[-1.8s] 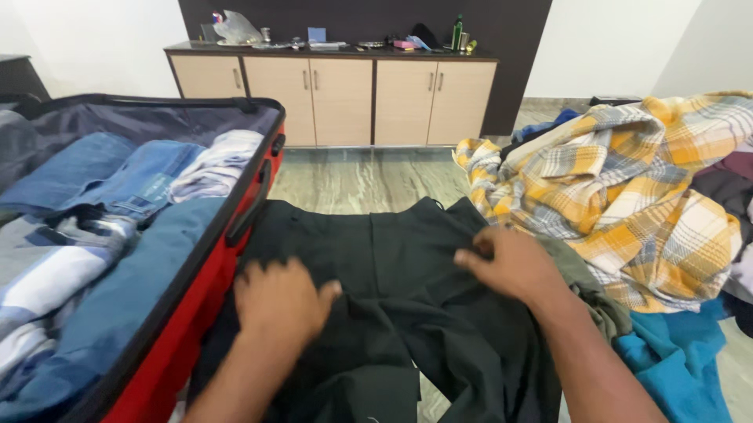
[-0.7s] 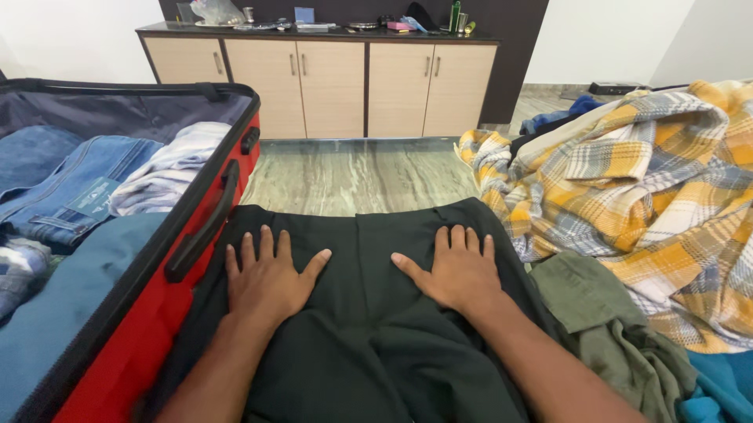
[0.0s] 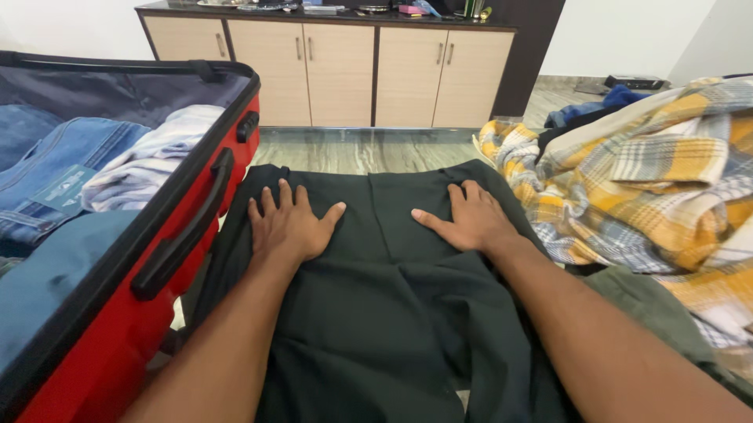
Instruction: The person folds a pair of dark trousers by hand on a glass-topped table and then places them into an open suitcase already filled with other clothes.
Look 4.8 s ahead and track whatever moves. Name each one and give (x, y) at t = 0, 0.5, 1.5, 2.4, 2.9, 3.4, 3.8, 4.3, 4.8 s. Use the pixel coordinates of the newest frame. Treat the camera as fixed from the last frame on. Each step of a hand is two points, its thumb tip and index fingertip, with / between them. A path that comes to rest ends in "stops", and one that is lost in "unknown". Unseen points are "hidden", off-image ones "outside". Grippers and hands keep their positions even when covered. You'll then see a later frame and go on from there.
dark green trousers: (382, 294) (391, 321) (386, 338) (365, 377) (370, 373) (370, 316) (394, 316) (371, 350) (406, 347)
left hand: (341, 205)/(296, 184) (315, 192)/(292, 172) (358, 260)/(320, 220) (297, 344)/(222, 299) (301, 353)/(237, 308) (496, 256)/(466, 213) (493, 218)/(463, 197) (489, 372)/(477, 315) (480, 410)/(449, 334)
right hand: (417, 215)/(454, 185) (418, 193)/(443, 171) outside outside/(450, 300) outside/(384, 356) outside/(356, 370) outside/(380, 420) (512, 354)/(559, 398) (668, 353)/(663, 347)

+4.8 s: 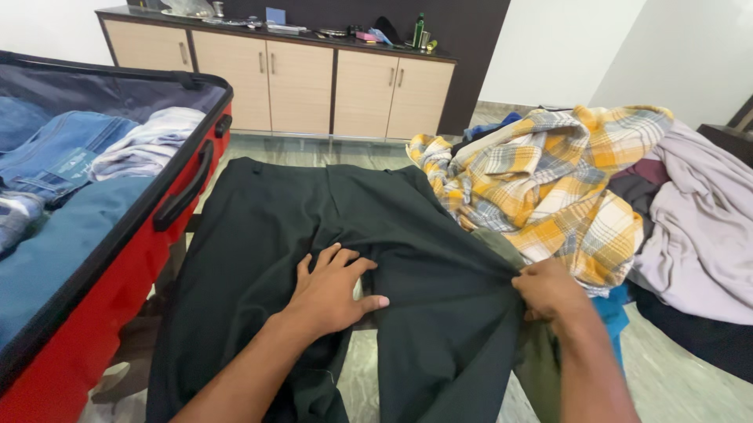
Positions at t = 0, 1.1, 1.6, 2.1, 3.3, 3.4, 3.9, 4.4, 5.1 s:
dark green trousers: (341, 282) (336, 277) (335, 282) (339, 270) (329, 279) (326, 280) (324, 274) (306, 245) (350, 242)
left hand: (384, 307)/(369, 267) (343, 281)/(342, 271) (352, 274)/(355, 256) (335, 262)/(330, 245) (354, 287)/(339, 245) (356, 288)/(339, 247) (393, 235)/(371, 213) (426, 181)/(405, 182) (379, 124)/(375, 132)
right hand: (513, 282)/(516, 283) (430, 277)/(424, 281) (392, 294)/(394, 282) (417, 298)/(428, 285) (404, 265)/(418, 237) (406, 275)/(426, 243) (376, 280)/(390, 249) (374, 305)/(377, 264) (410, 263)/(453, 222)

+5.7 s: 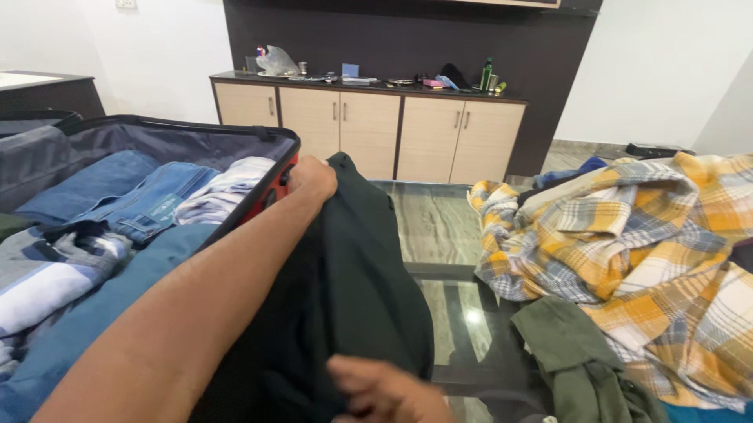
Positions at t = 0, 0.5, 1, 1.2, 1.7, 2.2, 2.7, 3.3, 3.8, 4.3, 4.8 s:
dark green trousers: (341, 300) (326, 303) (323, 313) (328, 315) (394, 321) (390, 317) (388, 318) (377, 315) (381, 309) (398, 308) (398, 299)
left hand: (325, 162)/(316, 169) (300, 208)/(298, 205) (292, 233)/(283, 228) (292, 235)/(280, 228) (322, 233)/(316, 222) (329, 227)/(312, 226) (328, 211)/(318, 207) (321, 221)/(308, 223) (382, 206)/(373, 188) (423, 225)/(408, 205) (418, 207)/(402, 183)
right hand: (343, 408)/(347, 361) (387, 407)/(374, 385) (383, 360)/(399, 344) (368, 383)/(401, 323) (495, 358)/(510, 323) (380, 399)/(393, 388) (382, 412)/(405, 419) (349, 398)/(358, 408) (382, 382)/(388, 358) unknown

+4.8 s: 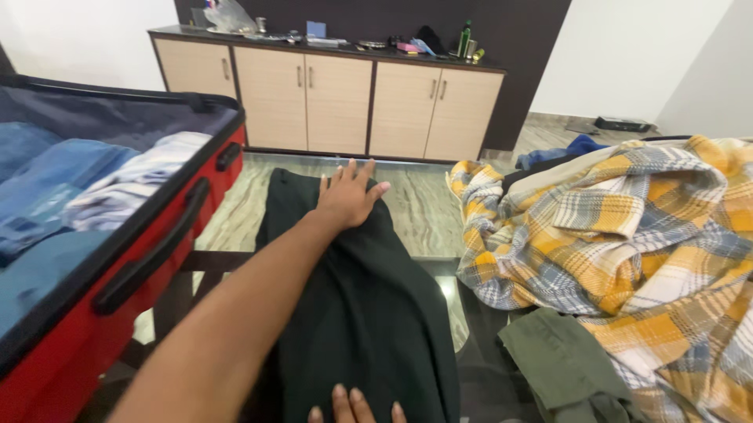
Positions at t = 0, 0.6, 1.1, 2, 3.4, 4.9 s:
dark green trousers: (359, 300) (337, 335) (344, 346) (330, 408) (353, 409) (333, 356)
left hand: (385, 188)/(367, 159) (304, 329)/(276, 284) (294, 358)/(272, 319) (262, 340)/(239, 331) (303, 376)/(276, 306) (294, 381)/(230, 305)
right hand: outside/(318, 392) outside/(328, 371) (319, 394)/(346, 310) outside outside (334, 336)/(386, 297)

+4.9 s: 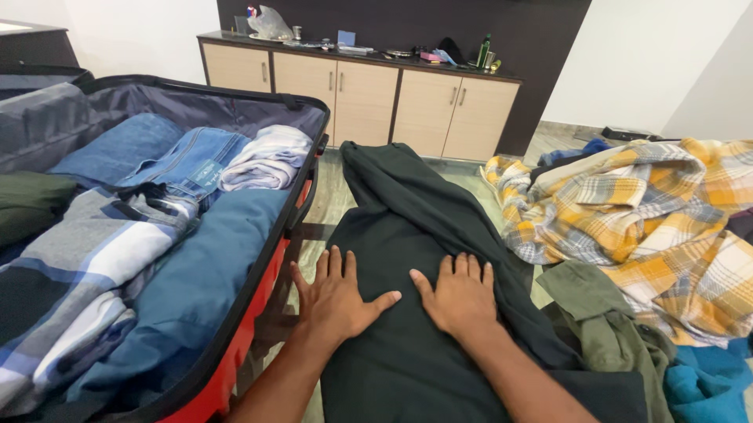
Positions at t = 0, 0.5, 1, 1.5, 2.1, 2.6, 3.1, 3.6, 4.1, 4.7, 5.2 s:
dark green trousers: (418, 288) (425, 259) (411, 249) (422, 265) (424, 297) (419, 286) (409, 306) (402, 313) (407, 334) (414, 303) (403, 306)
left hand: (400, 296)/(344, 249) (374, 214)/(369, 200) (372, 196)/(355, 179) (411, 252)/(391, 237) (390, 281)/(371, 268) (401, 274)/(398, 284) (385, 246)/(388, 256) (336, 274)/(327, 269) (361, 287)/(331, 280) (365, 232)/(349, 229) (365, 234)/(337, 214)
right hand: (416, 276)/(450, 252) (398, 281)/(445, 255) (403, 281)/(459, 254) (430, 278)/(450, 267) (480, 295)/(486, 297) (416, 355)/(429, 328) outside/(569, 375) outside outside (466, 363)/(478, 319) (458, 337)/(489, 326)

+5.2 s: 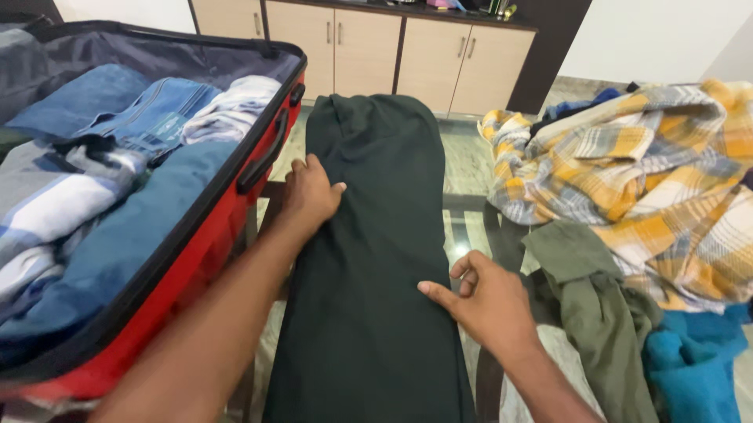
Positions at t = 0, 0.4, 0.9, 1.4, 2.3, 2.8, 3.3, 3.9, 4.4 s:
dark green trousers: (374, 258) (373, 276) (379, 267) (376, 272) (380, 265) (372, 262) (385, 241) (389, 207) (382, 212)
left hand: (342, 187)/(313, 166) (336, 284)/(288, 255) (326, 271)/(315, 283) (324, 324)/(296, 334) (320, 301)/(294, 298) (299, 391)/(276, 380) (343, 165)/(329, 164) (349, 149)/(346, 147) (317, 148)/(312, 143)
right hand: (423, 289)/(458, 279) (425, 339)/(458, 312) (460, 274)/(470, 265) (454, 370)/(465, 317) (442, 308)/(470, 284) (456, 399)/(471, 350) (451, 267)/(471, 263) (411, 296)/(427, 271) (413, 297)/(427, 268)

